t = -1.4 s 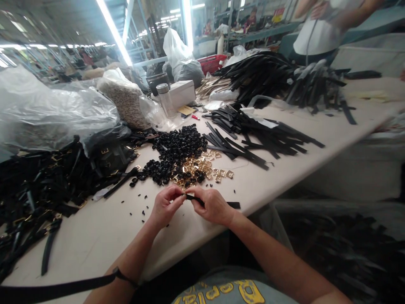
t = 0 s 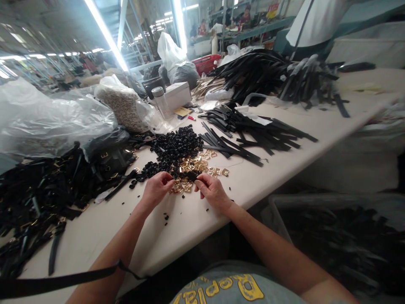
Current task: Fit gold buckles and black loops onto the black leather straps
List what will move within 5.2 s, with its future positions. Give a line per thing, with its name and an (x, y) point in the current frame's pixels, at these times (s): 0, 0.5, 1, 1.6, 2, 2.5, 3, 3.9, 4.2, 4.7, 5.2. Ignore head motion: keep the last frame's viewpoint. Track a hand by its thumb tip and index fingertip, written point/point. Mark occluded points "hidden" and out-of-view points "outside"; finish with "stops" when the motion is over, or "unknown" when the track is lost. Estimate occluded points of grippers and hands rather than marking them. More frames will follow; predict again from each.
black leather strap: (195, 179) (191, 179) (192, 178) (187, 181) (186, 177) (188, 180) (202, 190) (191, 191) (190, 190) (191, 190) (184, 185)
gold buckle: hidden (169, 189) (174, 183) (179, 185) (184, 185) (180, 184) (180, 182) (181, 188) (181, 187) (179, 183) (183, 183)
left hand: (174, 181)/(172, 182) (171, 192)/(172, 191) (176, 181)/(174, 184) (180, 186)/(179, 188) (182, 188)/(183, 188) (180, 186)/(179, 187) (177, 182)/(174, 179) (181, 188)/(179, 186) (181, 188)/(178, 185) (179, 184)/(176, 184) (182, 186)/(180, 184)
right hand: (196, 182)/(197, 186) (194, 184)/(196, 188) (194, 182)/(196, 186) (181, 181)/(184, 183) (185, 180)/(187, 184) (182, 183)/(182, 187) (184, 186)/(184, 184) (181, 193)/(181, 197) (182, 191)/(184, 196) (187, 191)/(188, 197) (185, 187)/(186, 194)

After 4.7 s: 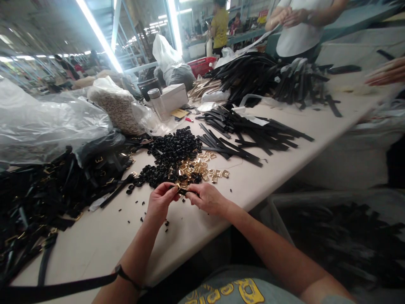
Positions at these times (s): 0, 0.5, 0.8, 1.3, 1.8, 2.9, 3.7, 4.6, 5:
black leather strap: (192, 193) (184, 189) (183, 189) (186, 188) (181, 186) (181, 177) (180, 165) (167, 172) (172, 185)
gold buckle: (179, 187) (182, 187) (181, 186) (182, 187) (184, 189) (177, 187) (184, 179) (174, 193) (177, 192)
small black loop: hidden hidden hidden hidden hidden hidden (152, 184) (168, 187) (173, 191)
left hand: (179, 189)/(176, 188) (182, 190)/(179, 188) (178, 189)/(177, 187) (180, 189)/(180, 187) (174, 188)/(178, 190) (177, 188)/(176, 189) (154, 183)/(154, 186) (167, 187)/(167, 189) (172, 194)/(170, 188)
right hand: (187, 195)/(189, 202) (185, 191)/(186, 198) (184, 192)/(185, 197) (184, 191)/(184, 195) (186, 189)/(190, 194) (178, 191)/(180, 191) (183, 183)/(183, 184) (177, 191)/(179, 193) (180, 196)/(180, 198)

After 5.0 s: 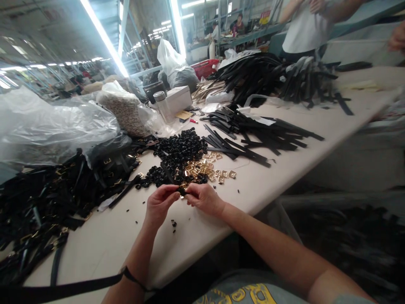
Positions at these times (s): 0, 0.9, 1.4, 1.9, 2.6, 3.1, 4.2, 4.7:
black leather strap: (179, 186) (171, 189) (172, 185) (176, 184) stops
left hand: (179, 194)/(176, 188) (178, 199)/(182, 198) unknown

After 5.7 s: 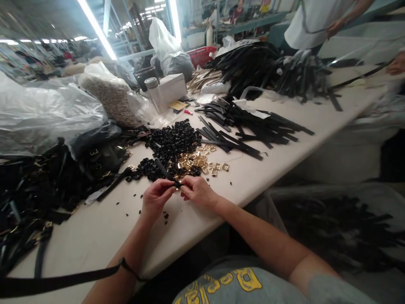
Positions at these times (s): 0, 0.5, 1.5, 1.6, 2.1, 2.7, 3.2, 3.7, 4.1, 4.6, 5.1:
black leather strap: (166, 173) (165, 174) (168, 172) (161, 175) (155, 191) (155, 188) (155, 193) (157, 183) (155, 181) (116, 183) (78, 233)
gold buckle: (178, 187) (179, 188) (178, 187) (176, 188) (180, 193) (181, 192) (179, 191) (179, 187) (177, 187) (138, 181) (72, 212)
small black loop: (177, 184) (177, 184) (177, 181) (177, 181) (175, 192) (177, 191) (174, 192) (176, 188) (171, 185) hidden hidden
left hand: (174, 189)/(173, 184) (174, 187)/(175, 185) (173, 185)/(172, 184) (171, 183)/(170, 185) (175, 196)/(175, 189) (176, 194)/(175, 187) (170, 188)/(174, 187) (175, 185)/(177, 183) (179, 185)/(179, 186) (137, 180)/(141, 178) (51, 216)/(46, 209)

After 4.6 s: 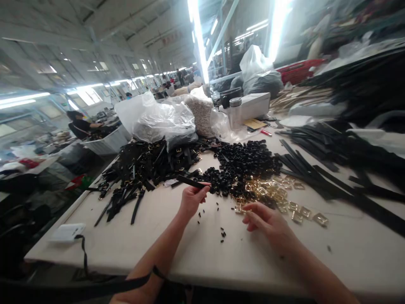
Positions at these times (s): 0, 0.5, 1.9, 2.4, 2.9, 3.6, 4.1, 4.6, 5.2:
black leather strap: (190, 182) (158, 206) stops
black leather strap: hidden hidden (253, 208) (272, 225) (271, 228) (278, 234) (280, 237) (289, 243) (288, 242)
gold buckle: (206, 187) (159, 189) stops
left hand: (209, 188)/(210, 187) (152, 187)/(150, 180) (236, 202)/(237, 199) (243, 214)/(238, 212) (247, 220)/(251, 215) (242, 209)/(241, 219) (246, 214)/(245, 221) (230, 198)/(229, 204) (224, 199)/(223, 200)
right hand: (246, 212)/(244, 212) (244, 215)/(242, 216) (276, 213)/(270, 215) (252, 219)/(250, 211) (252, 219)/(252, 219) (263, 226)/(263, 227) (248, 223)/(247, 217) (254, 225)/(257, 231) (254, 223)/(256, 227)

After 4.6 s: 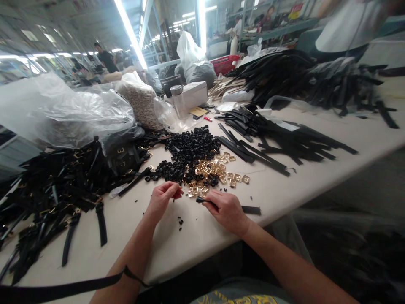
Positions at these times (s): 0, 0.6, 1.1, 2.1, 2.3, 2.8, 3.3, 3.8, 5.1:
black leather strap: (228, 205) (227, 205) (224, 203) (221, 205) (221, 203) (262, 181) (220, 196) (245, 197) (245, 197)
small black loop: hidden (174, 185) (191, 196) (194, 198) (197, 196) hidden hidden hidden hidden
left hand: (180, 185)/(181, 191) (178, 187)/(177, 189) (190, 191)/(188, 194) (202, 203)/(199, 199) (198, 200)/(197, 200) (201, 204)/(202, 203) (192, 198)/(193, 194) (193, 195)/(193, 196) (192, 190)/(193, 187)
right hand: (203, 201)/(206, 206) (203, 199)/(206, 202) (198, 194)/(202, 197) (194, 205)/(196, 185) (195, 203)/(194, 195) (251, 170)/(251, 174) (202, 183)/(203, 190) (224, 185)/(225, 190) (223, 185)/(225, 189)

